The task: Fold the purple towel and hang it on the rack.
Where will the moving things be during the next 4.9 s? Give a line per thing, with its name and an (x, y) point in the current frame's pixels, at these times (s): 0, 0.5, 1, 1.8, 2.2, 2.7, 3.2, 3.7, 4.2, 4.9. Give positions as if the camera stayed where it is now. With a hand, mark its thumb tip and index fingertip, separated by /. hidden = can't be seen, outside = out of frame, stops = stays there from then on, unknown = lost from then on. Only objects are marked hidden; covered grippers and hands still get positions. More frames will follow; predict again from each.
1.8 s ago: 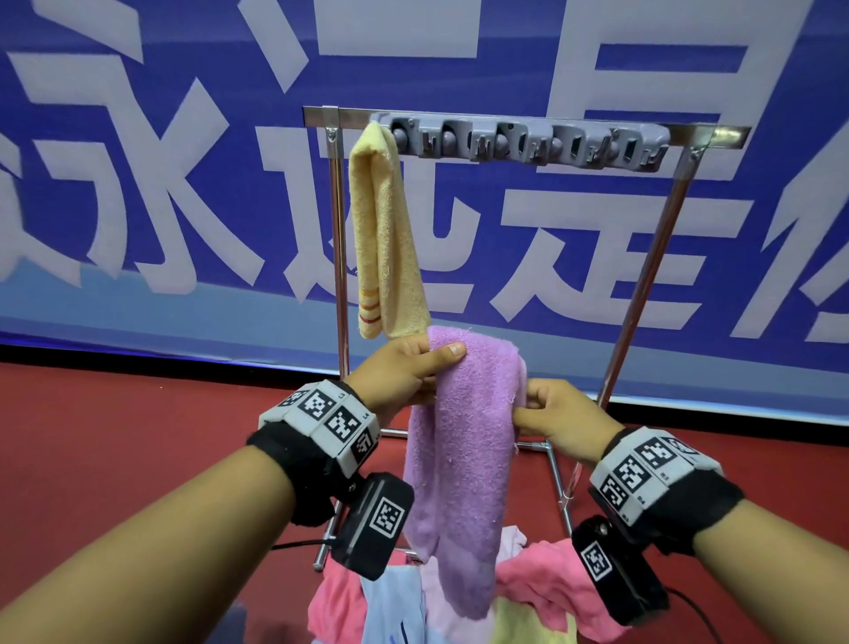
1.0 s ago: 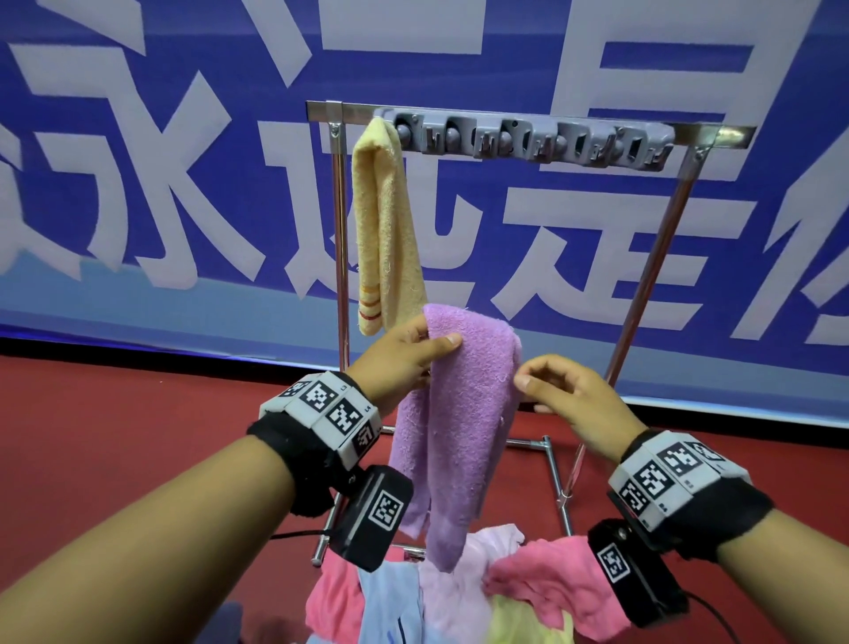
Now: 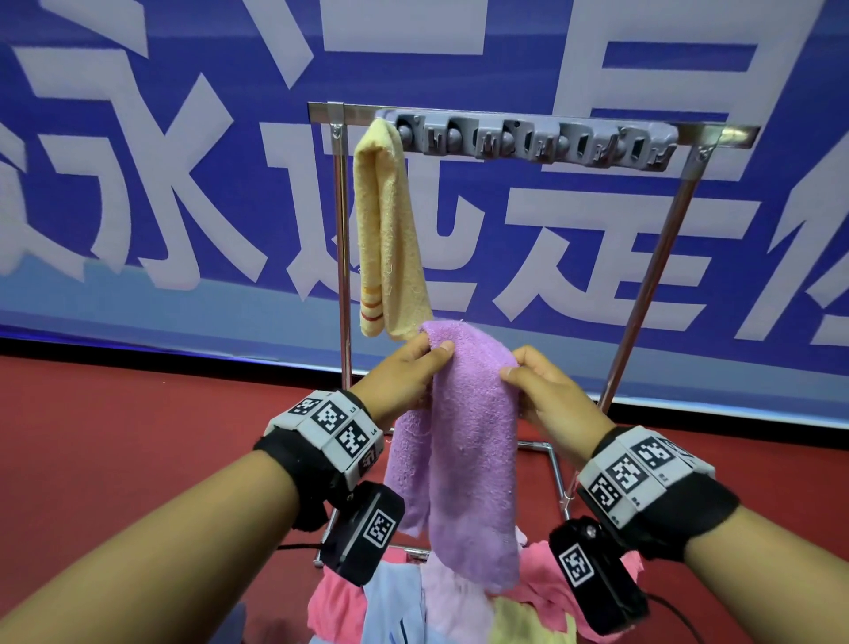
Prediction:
purple towel: (468, 449) (462, 446) (457, 443) (463, 438) (462, 392) (472, 365) (475, 335) (471, 326) (468, 364) (487, 359)
left hand: (454, 339)/(466, 334) (456, 344)/(467, 331) (462, 357)/(465, 328) (450, 325)/(461, 320) (466, 283)/(480, 278) (469, 242)/(485, 236) (465, 202)/(478, 190) (460, 190)/(473, 176) (473, 251)/(487, 246) (492, 421)/(488, 399)
right hand: (492, 369)/(500, 377) (502, 379)/(513, 382) (482, 366)/(477, 371) (484, 379)/(473, 366) (464, 405)/(461, 383) (479, 412)/(477, 400) (479, 455)/(479, 439) (479, 472)/(484, 458) (490, 269)/(482, 274) (503, 241)/(491, 229)

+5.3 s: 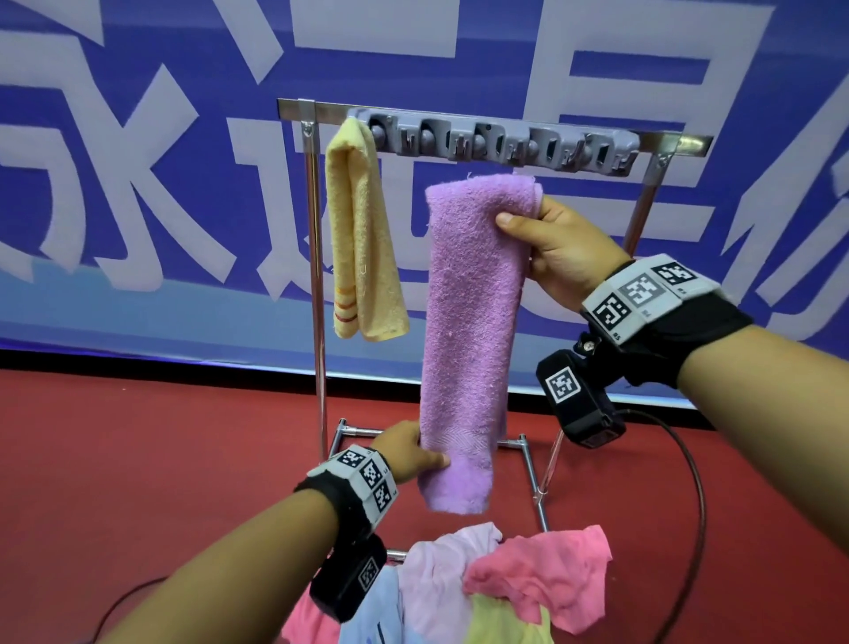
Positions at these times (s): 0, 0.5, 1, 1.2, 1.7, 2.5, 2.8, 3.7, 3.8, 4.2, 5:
purple towel: (471, 332) (483, 391) (469, 392) (451, 370) (442, 328) (411, 216) (400, 229) (399, 237) (397, 240) (398, 237) (401, 227)
left hand: (447, 462)/(443, 453) (420, 320)/(438, 305) (475, 302)/(483, 322) (452, 303)/(450, 314) (416, 264)/(422, 263) (386, 98)/(391, 90) (385, 107)/(394, 104) (394, 145)/(395, 150) (398, 177)/(395, 174) (397, 216)/(387, 204) (399, 268)/(389, 256)
right hand: (493, 221)/(485, 203) (493, 301)/(491, 298) (490, 310)/(491, 324) (490, 316)/(488, 320) (461, 263)/(451, 259) (424, 110)/(425, 106) (424, 118)/(417, 119) (425, 168)/(411, 150) (421, 193)/(416, 169) (402, 200)/(399, 195) (415, 253)/(417, 251)

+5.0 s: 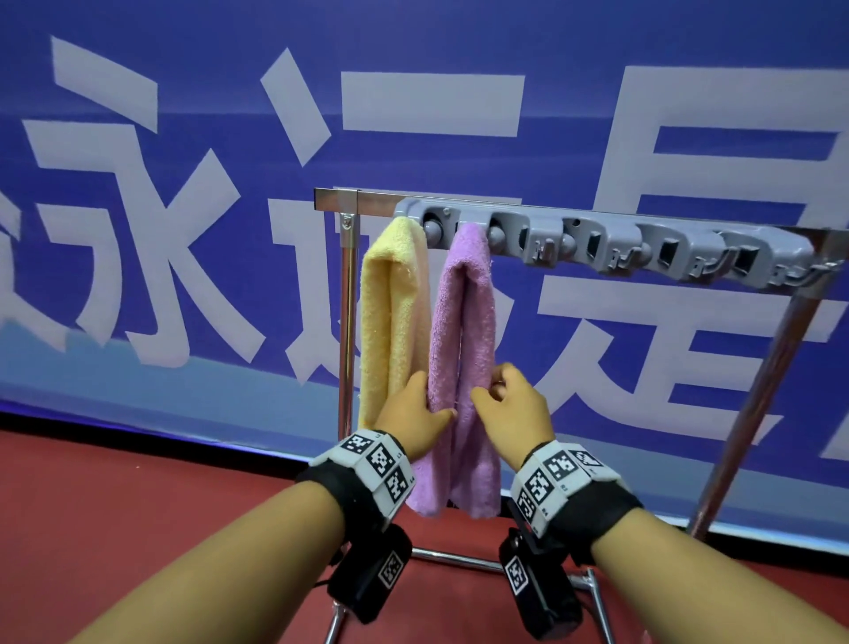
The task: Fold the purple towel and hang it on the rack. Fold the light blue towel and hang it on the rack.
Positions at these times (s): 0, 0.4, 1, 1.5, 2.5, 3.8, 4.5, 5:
purple towel: (462, 361) (463, 351) (471, 362) (481, 366) (456, 326) stops
left hand: (453, 403)/(439, 381) (449, 404)/(452, 390) (447, 419)/(454, 393) (465, 441)/(465, 411) (444, 544)/(436, 535) outside outside outside
right hand: (476, 386)/(480, 385) (468, 386)/(479, 379) (495, 437)/(495, 449) (521, 448)/(525, 464) (490, 588)/(492, 574) outside outside outside

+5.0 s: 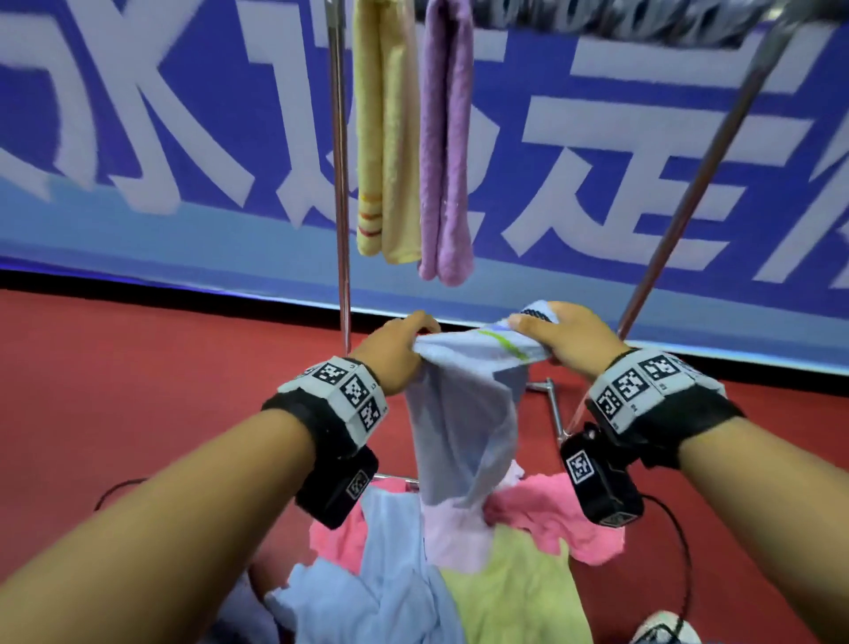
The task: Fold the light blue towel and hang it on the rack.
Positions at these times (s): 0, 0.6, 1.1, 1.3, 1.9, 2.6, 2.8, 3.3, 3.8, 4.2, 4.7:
light blue striped towel: (464, 412) (497, 457) (486, 447) (477, 445) (454, 417) (472, 361) (471, 386) (498, 352) (497, 316) (491, 365) (479, 384)
left hand: (421, 364)/(438, 342) (499, 374)/(481, 329) (508, 311)/(506, 307) (518, 272)/(526, 285) (401, 198)/(407, 217) (361, 217)/(369, 243) (369, 222)/(378, 230) (330, 152)/(341, 158) (341, 155)/(344, 160) (403, 202)/(418, 203) (488, 260)/(490, 249)
right hand: (507, 320)/(516, 337) (512, 285)/(526, 293) (514, 290)/(506, 293) (507, 334)/(489, 292) (540, 307)/(573, 318) (635, 278)/(615, 286) (637, 246)/(618, 258) (664, 188)/(655, 202) (669, 185)/(664, 200) (614, 220)/(613, 239) (517, 246)/(519, 237)

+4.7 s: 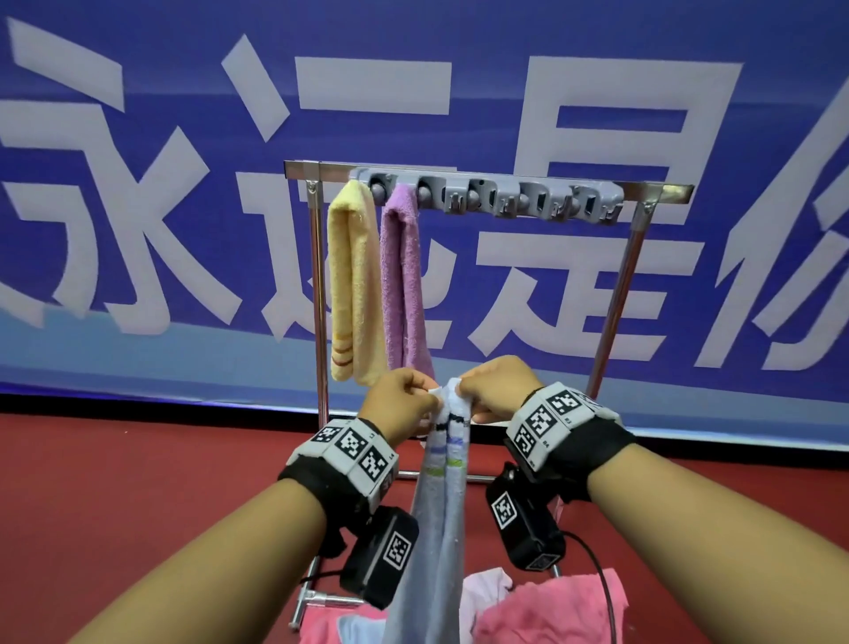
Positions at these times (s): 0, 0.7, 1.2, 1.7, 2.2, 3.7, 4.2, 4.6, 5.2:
light blue striped towel: (435, 518) (446, 516) (468, 484) (474, 482) (453, 462) (444, 503) (443, 502) (455, 498) (463, 499)
left hand: (437, 404)/(438, 397) (445, 416)/(448, 390) (407, 416)/(412, 406) (426, 382)/(407, 401) (405, 302)/(398, 312) (440, 381)/(443, 373) (457, 378)/(447, 373) (432, 382)/(448, 370) (437, 391)/(439, 376)
right hand: (460, 389)/(460, 385) (452, 406)/(448, 399) (504, 344)/(487, 341) (518, 330)/(510, 332) (525, 301)/(518, 308) (470, 377)/(465, 380) (454, 385)/(446, 383) (465, 387)/(460, 380) (474, 389)/(466, 370)

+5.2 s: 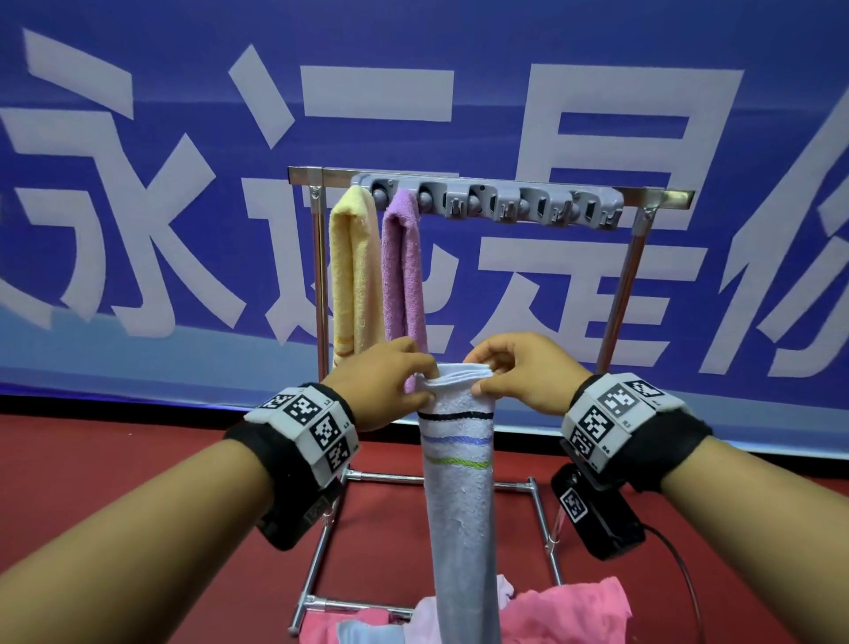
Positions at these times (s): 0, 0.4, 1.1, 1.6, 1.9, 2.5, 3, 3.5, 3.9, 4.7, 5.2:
light blue striped towel: (460, 502) (448, 501) (450, 507) (442, 494) (435, 479) (431, 478) (431, 472) (441, 497) (420, 496) (449, 496) (429, 501)
left hand: (436, 394)/(438, 379) (439, 399)/(447, 373) (428, 400)/(423, 383) (445, 371)/(443, 374) (439, 341)/(453, 338) (426, 330)/(445, 337) (418, 351)/(444, 358) (442, 373)/(460, 378) (414, 357)/(436, 366) (434, 411)/(448, 416) (432, 374)/(452, 382)
right hand: (472, 392)/(464, 373) (474, 392)/(465, 369) (465, 394)/(459, 376) (463, 362)/(462, 352) (473, 342)/(459, 336) (454, 405)/(445, 396) (454, 370)/(438, 375) (468, 374)/(453, 387) (450, 434)/(443, 436) (458, 379)/(473, 389) (470, 426)/(457, 421)

